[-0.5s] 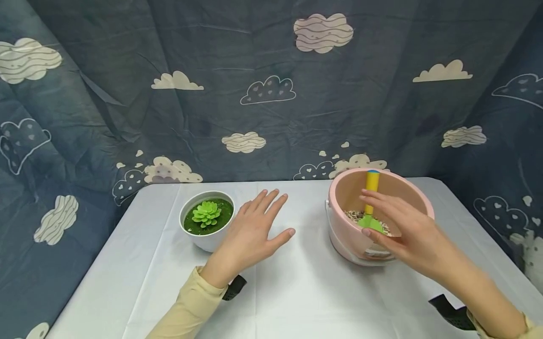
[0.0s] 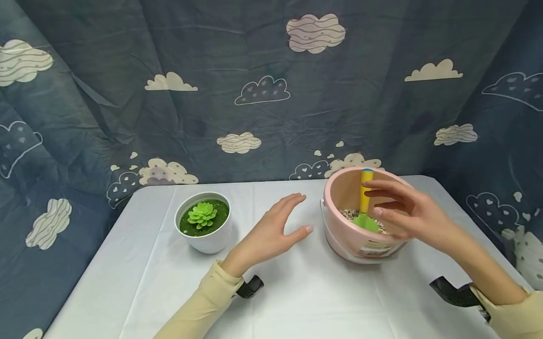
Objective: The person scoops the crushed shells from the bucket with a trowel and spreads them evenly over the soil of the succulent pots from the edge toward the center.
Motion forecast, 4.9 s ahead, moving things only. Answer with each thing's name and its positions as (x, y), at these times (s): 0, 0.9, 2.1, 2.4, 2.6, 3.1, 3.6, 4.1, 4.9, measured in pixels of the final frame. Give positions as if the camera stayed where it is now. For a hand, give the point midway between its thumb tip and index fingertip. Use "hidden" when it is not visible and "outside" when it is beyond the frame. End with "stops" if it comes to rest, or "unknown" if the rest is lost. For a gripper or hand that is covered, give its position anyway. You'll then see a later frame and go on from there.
green trowel with yellow handle: (364, 207) (364, 207) (364, 208) (369, 204) (376, 198) (382, 191) (376, 193) (374, 194) (366, 193)
left hand: (315, 210) (339, 194) (347, 192) stops
right hand: (376, 199) (383, 178) (372, 178) (378, 177) (391, 171) (410, 171) (402, 174) (395, 175) (383, 172)

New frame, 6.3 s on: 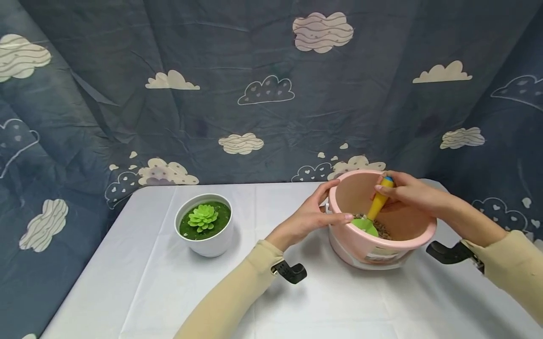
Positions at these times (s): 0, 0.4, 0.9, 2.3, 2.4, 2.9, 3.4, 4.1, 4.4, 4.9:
green trowel with yellow handle: (373, 212) (376, 208) (394, 206) (405, 200) (406, 200) (406, 199) (398, 196) (372, 193) (362, 192) (346, 191)
left hand: (352, 197) (352, 197) (351, 196) (351, 196) (350, 197) (341, 198) (324, 198) (305, 199) (293, 199) (273, 200)
right hand: (381, 189) (385, 181) (414, 178) (452, 178) (453, 178) (454, 178) (446, 175) (415, 173) (404, 170) (390, 168)

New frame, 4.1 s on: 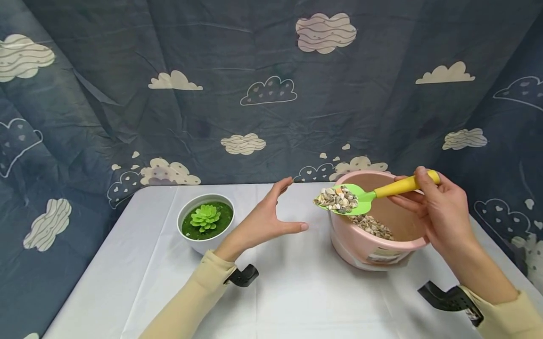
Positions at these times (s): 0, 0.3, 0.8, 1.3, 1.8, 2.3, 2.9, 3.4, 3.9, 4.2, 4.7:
green trowel with yellow handle: (375, 194) (365, 193) (349, 192) (340, 191) (329, 190) (316, 191) (290, 200) (271, 202) (249, 203) (241, 205) (233, 204)
left hand: (308, 199) (296, 199) (275, 200) (249, 202) (215, 208) (204, 215) stops
right hand: (419, 173) (407, 171) (393, 169) (383, 167) (372, 164) (355, 166) (326, 174) (307, 175) (285, 179) (276, 182) (268, 182)

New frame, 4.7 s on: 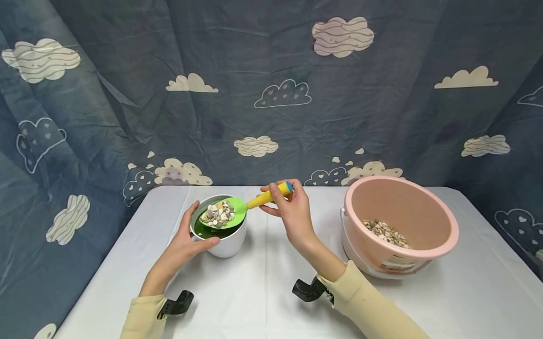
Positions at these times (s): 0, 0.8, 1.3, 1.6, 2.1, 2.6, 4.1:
green trowel with yellow handle: (246, 205) (244, 203) (242, 202) (241, 202) (241, 202) (240, 202) (236, 197)
right hand: (281, 185) (276, 184) (273, 183) (273, 184) (272, 184) (272, 183) (259, 173)

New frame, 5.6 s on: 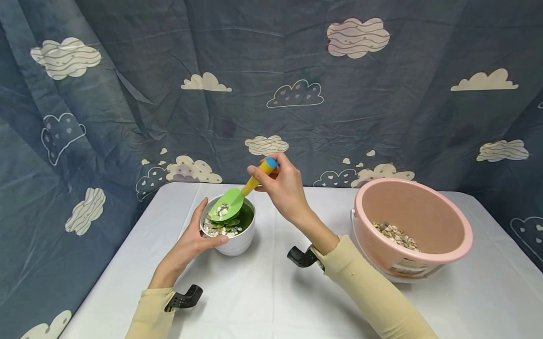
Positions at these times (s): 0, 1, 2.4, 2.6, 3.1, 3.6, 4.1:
green trowel with yellow handle: (243, 193) (242, 192) (251, 193) (250, 194) (258, 203) (293, 207) (342, 200)
right hand: (263, 168) (265, 161) (285, 165) (288, 169) (299, 179) (336, 184) (392, 182)

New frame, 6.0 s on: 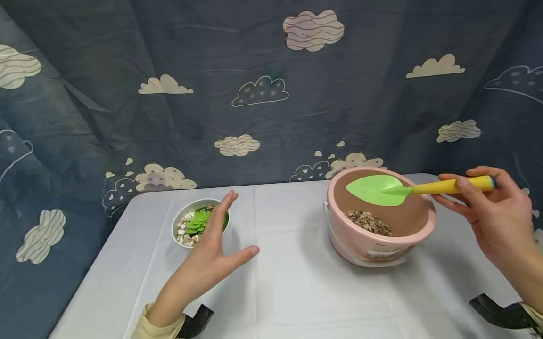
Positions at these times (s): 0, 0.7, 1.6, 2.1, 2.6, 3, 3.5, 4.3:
green trowel with yellow handle: (411, 190) (397, 192) (383, 191) (375, 189) (375, 192) (385, 197) (389, 205) (380, 212)
left hand: (255, 217) (316, 216) (350, 198) stops
right hand: (465, 177) (440, 180) (408, 174) (399, 170) (388, 173) (391, 175) (391, 179) (381, 184)

